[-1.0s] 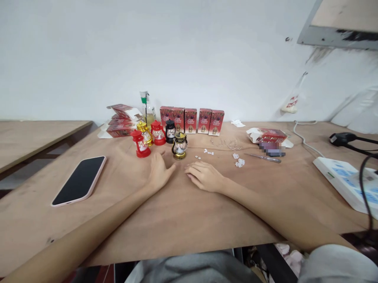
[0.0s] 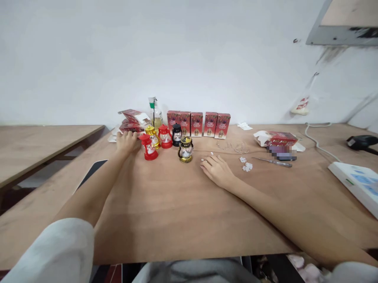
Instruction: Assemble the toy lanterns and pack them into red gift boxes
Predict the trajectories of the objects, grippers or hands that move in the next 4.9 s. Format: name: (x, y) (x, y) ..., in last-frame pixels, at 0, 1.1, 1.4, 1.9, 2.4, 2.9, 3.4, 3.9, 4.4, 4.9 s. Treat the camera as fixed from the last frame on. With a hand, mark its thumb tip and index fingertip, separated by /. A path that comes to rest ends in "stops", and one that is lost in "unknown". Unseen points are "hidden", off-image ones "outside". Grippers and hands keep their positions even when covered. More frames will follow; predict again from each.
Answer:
red gift box: (130, 129) (189, 174) (186, 173) (186, 185) (174, 186) (169, 175) stops
left hand: (135, 137)/(136, 137) (176, 177)/(185, 167) (185, 182)/(195, 169) (184, 199)/(191, 170) (185, 201)/(194, 170) (181, 183)/(192, 171) (181, 183)/(186, 170) (184, 183)/(183, 170) (182, 184)/(184, 174) (186, 188)/(190, 178)
right hand: (203, 167)/(203, 167) (205, 193)/(203, 160) (200, 187)/(200, 159) (197, 190)/(188, 188) (200, 184)/(188, 178) (198, 179)/(196, 178) (197, 174)/(196, 166) (197, 177)/(198, 169) (196, 179)/(192, 173) (192, 185)/(195, 180)

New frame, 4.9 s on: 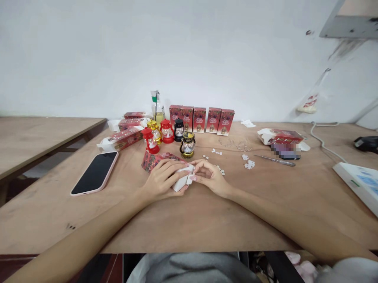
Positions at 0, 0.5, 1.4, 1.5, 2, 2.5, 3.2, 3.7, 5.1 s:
gold lantern with black handle: (187, 145) (187, 145) (187, 145) (187, 145) (187, 145) (187, 147) (219, 131) (200, 137) (208, 143)
red gift box: (170, 169) (170, 169) (194, 182) (200, 188) (209, 156) (203, 162) (202, 165) stops
left hand: (187, 183)/(192, 173) (186, 184)/(193, 174) (196, 218)/(196, 216) (198, 228)/(199, 230) (182, 138)/(183, 125) (191, 137)/(188, 137) (220, 117)/(217, 115) (204, 128)/(200, 124) (212, 131)/(205, 132)
right hand: (193, 180)/(196, 175) (192, 180)/(196, 170) (206, 169)/(189, 162) (202, 172)/(189, 165) (209, 154)/(214, 136) (202, 169)/(201, 157) (200, 171)/(201, 157) (201, 170)/(201, 156) (199, 170)/(210, 153)

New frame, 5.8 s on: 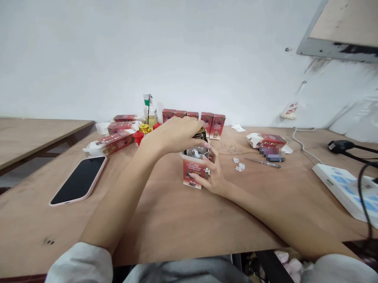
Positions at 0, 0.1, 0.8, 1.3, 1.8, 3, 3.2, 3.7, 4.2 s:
gold lantern with black handle: (198, 146) (198, 147) (202, 153) (200, 155) (197, 153) (195, 159) (195, 159) hidden hidden
left hand: (206, 141)/(197, 137) (206, 141)/(200, 136) (197, 154)/(202, 148) (196, 154)/(202, 153) (194, 156)/(202, 150) (196, 147)/(193, 146) (192, 141)/(188, 134) (186, 149)/(189, 130) (204, 155)/(211, 151)
right hand: (192, 173)/(201, 156) (193, 173)/(198, 159) (192, 173)/(194, 163) (193, 174)/(193, 165) (193, 174)/(193, 166) (192, 174)/(201, 168) (192, 174)/(201, 170) (192, 172)/(199, 156) (193, 172)/(193, 159)

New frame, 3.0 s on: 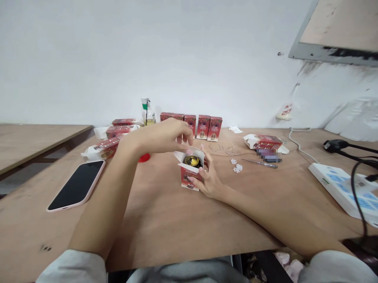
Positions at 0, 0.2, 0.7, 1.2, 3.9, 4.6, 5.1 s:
red gift box: (191, 174) (191, 174) (191, 171) (192, 169) (215, 128) (224, 128) (224, 128)
red toy lantern: (144, 156) (144, 156) (144, 156) hidden hidden (177, 112) (223, 147)
left hand: (193, 150)/(190, 149) (188, 144)/(185, 137) (183, 152)/(186, 133) (200, 157)/(207, 153) unknown
right hand: (190, 177)/(198, 170) (190, 176)/(198, 172) (190, 175)/(196, 159) (190, 175)/(190, 162) (208, 131)/(225, 117) (186, 185)/(190, 167) (224, 145)/(218, 143)

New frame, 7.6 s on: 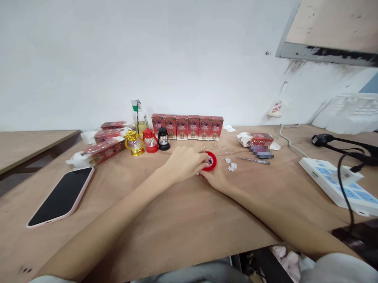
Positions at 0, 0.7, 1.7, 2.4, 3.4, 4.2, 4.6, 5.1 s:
silver button battery: (192, 166) (192, 166) (192, 166) (192, 166) (192, 166) (192, 166) (194, 164) (190, 153)
left hand: (207, 163)/(202, 164) (201, 161)/(204, 162) (191, 157)/(190, 157) (193, 163)/(189, 164) (208, 154)/(202, 155) (196, 144)/(196, 144) (193, 163)/(191, 164) (191, 152)/(187, 156)

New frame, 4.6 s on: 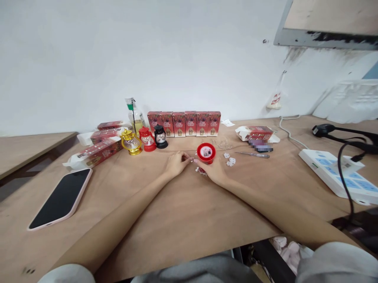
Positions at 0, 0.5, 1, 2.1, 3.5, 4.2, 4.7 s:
red toy lantern: (206, 155) (205, 155) (206, 155) (206, 155) (213, 145) (162, 152) (178, 161)
silver button battery: (192, 160) (187, 150) hidden hidden hidden hidden hidden
left hand: (192, 160)/(189, 161) (189, 149)/(185, 153) (208, 154)/(206, 154) (204, 155)/(201, 155) (204, 160)/(206, 146) (176, 154)/(170, 151) (184, 166)/(178, 155)
right hand: (196, 159)/(201, 153) (195, 159)/(201, 150) (197, 161)/(200, 150) (199, 161)/(200, 149) (202, 150)/(204, 146) (218, 152)/(217, 144) (205, 153)/(201, 149)

